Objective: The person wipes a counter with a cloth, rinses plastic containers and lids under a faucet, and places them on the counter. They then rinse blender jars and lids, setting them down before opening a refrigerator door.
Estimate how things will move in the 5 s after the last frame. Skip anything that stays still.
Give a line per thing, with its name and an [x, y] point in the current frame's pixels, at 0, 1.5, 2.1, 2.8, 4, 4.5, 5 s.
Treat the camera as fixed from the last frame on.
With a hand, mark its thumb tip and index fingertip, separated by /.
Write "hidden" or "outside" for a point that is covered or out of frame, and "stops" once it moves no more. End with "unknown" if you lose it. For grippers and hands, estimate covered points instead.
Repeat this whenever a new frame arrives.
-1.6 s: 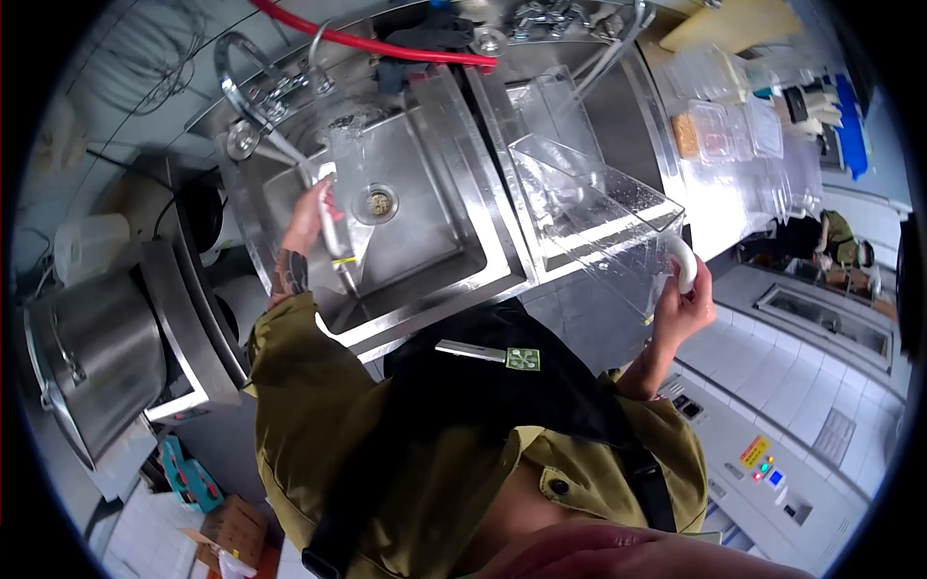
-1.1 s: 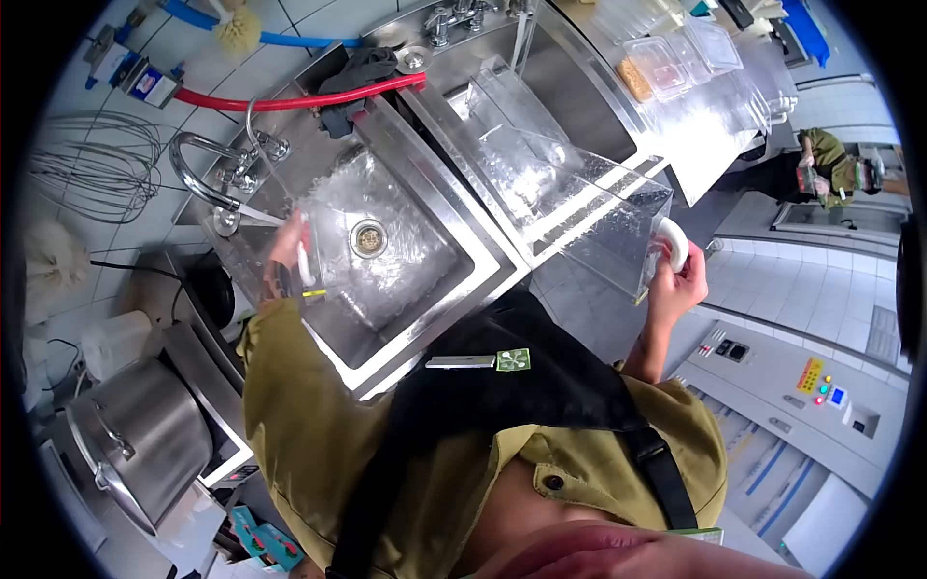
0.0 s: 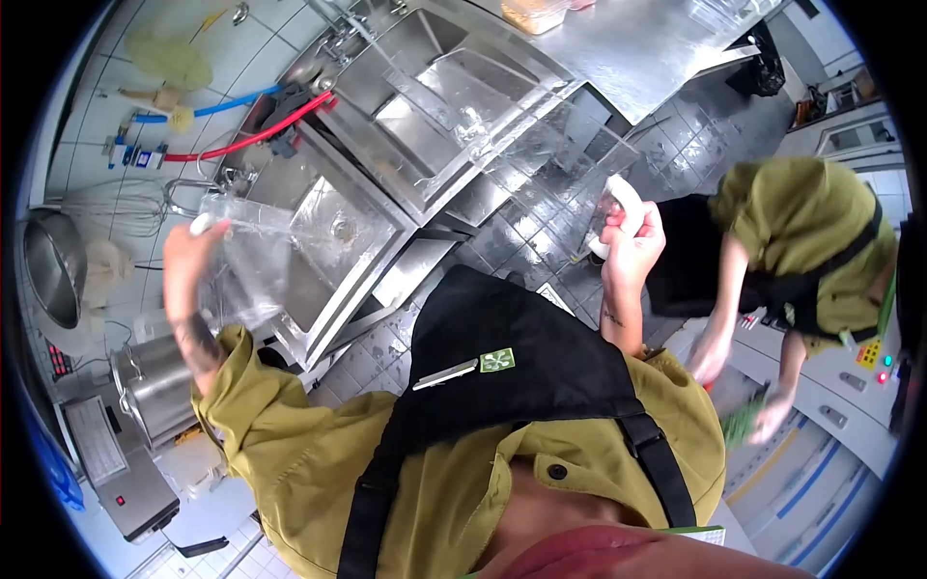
clear plastic bin with white handle: [261, 258] outside outside outside outside outside [664, 26]
clear plastic bin with white handle: [558, 166] [624, 28] [624, 28] [624, 28] [624, 28] [624, 28] [634, 8]
clear plastic bin with white handle: [435, 101] [425, 122] [402, 93] [397, 99] [401, 88] [424, 143] [491, 75]
clear plastic bin with white handle: [456, 90] [456, 90] [437, 97] [452, 88] [450, 116] [448, 101] [448, 101]
left hand: [222, 224]/[210, 236] [469, 132]/[472, 147] [382, 55]/[395, 64] [396, 14]/[379, 32] [389, 47]/[375, 59] [380, 142]/[372, 172] [539, 35]/[521, 67]
right hand: [608, 224]/[622, 217] [516, 95]/[513, 89] [457, 136]/[466, 136] [476, 119]/[490, 118] [428, 123]/[443, 94] [584, 65]/[587, 51] [655, 10]/[653, 13]

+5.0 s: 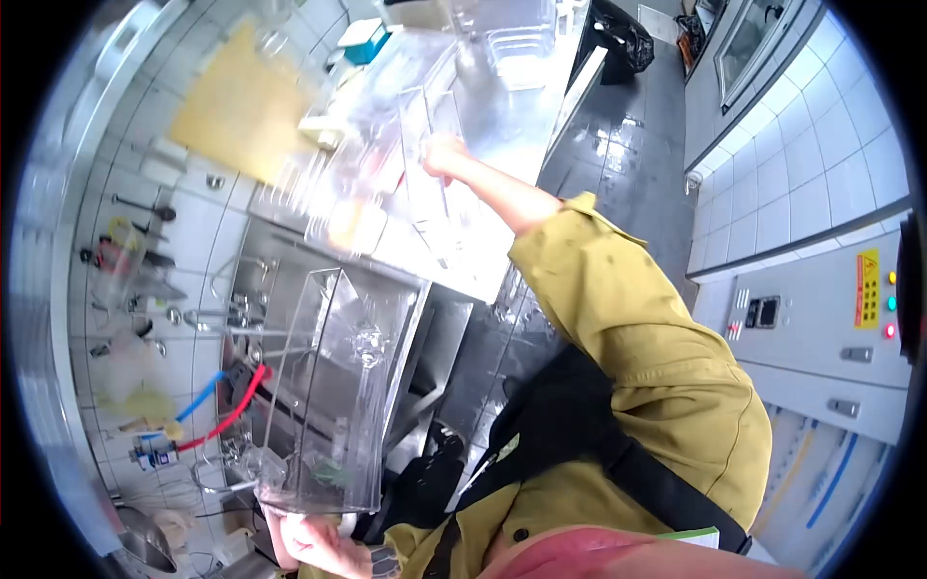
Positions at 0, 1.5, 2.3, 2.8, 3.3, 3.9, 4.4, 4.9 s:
clear plastic bin with white handle: [456, 174] outside outside outside outside hidden hidden hidden
clear plastic bin with white handle: [423, 166] outside outside outside outside hidden hidden hidden
clear plastic bin with white handle: [333, 391] outside outside outside outside hidden hidden hidden
clear plastic bin with white handle: [348, 326] [348, 326] [348, 326] [348, 326] [348, 326] [348, 326] [348, 326] [327, 336]
left hand: [300, 522]/[310, 530] outside outside/[601, 5] [680, 153]/[682, 152] [570, 71]/[562, 83] [502, 128]/[490, 143] [458, 348]/[456, 347] [473, 459]/[478, 455]
right hand: [435, 165]/[438, 166] outside outside outside [538, 17]/[526, 10] [492, 73]/[477, 63] [393, 307]/[392, 306] [365, 363]/[378, 356]

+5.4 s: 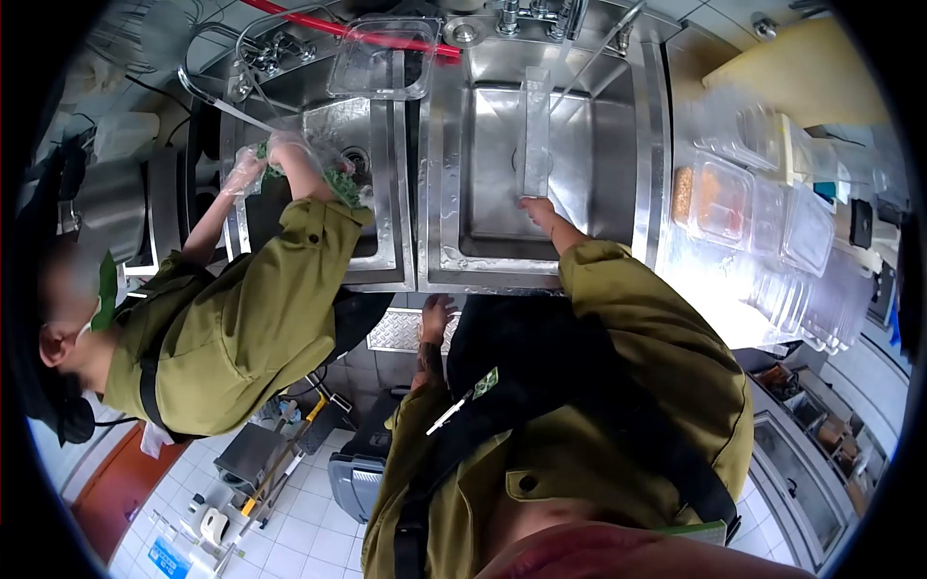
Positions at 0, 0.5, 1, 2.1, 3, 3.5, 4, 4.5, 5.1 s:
clear plastic bin with white handle: [536, 133] [532, 143] [533, 142] [542, 130] [578, 157] [537, 163] [545, 179] [649, 368] [821, 406]
left hand: [444, 296]/[446, 294] [411, 335]/[416, 334] [426, 317]/[429, 318] [546, 162]/[536, 156] [623, 152]/[604, 140] [607, 254]/[602, 251] [586, 263]/[588, 258] [638, 458]/[636, 441] [822, 427]/[822, 424]
right hand: [520, 198]/[522, 208] [518, 207]/[519, 213] [525, 198]/[528, 207] [545, 106]/[545, 119] [633, 28]/[619, 37] [582, 9]/[580, 6] [702, 187]/[708, 166] [673, 451]/[674, 446] [713, 471]/[713, 468]

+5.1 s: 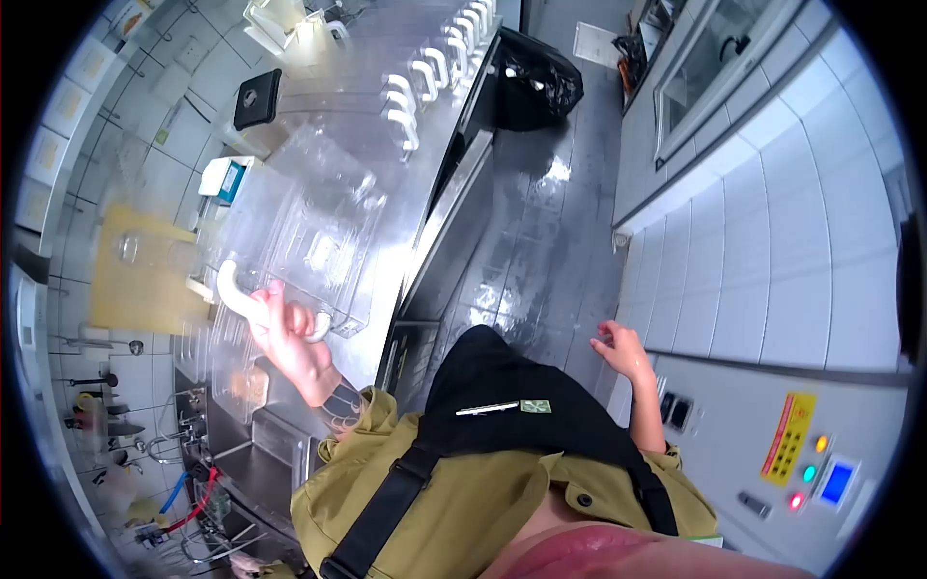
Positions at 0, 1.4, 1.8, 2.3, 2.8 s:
clear plastic bin with white handle: [311, 232] [354, 148] stops
stainless steel refrigerator door: [475, 101] [475, 101] [473, 112] [483, 104] [554, 88]
stainless steel refrigerator door: [452, 210] [452, 210] [460, 186] [454, 167] [457, 147]
left hand: [274, 287]/[267, 294] [480, 166]/[482, 165] [476, 167]/[473, 164] [487, 142]/[470, 150] [430, 146]/[415, 150]
right hand: [594, 342]/[602, 330] [531, 137]/[533, 149] [472, 94]/[467, 120] [479, 82]/[461, 102] [584, 67]/[591, 76]

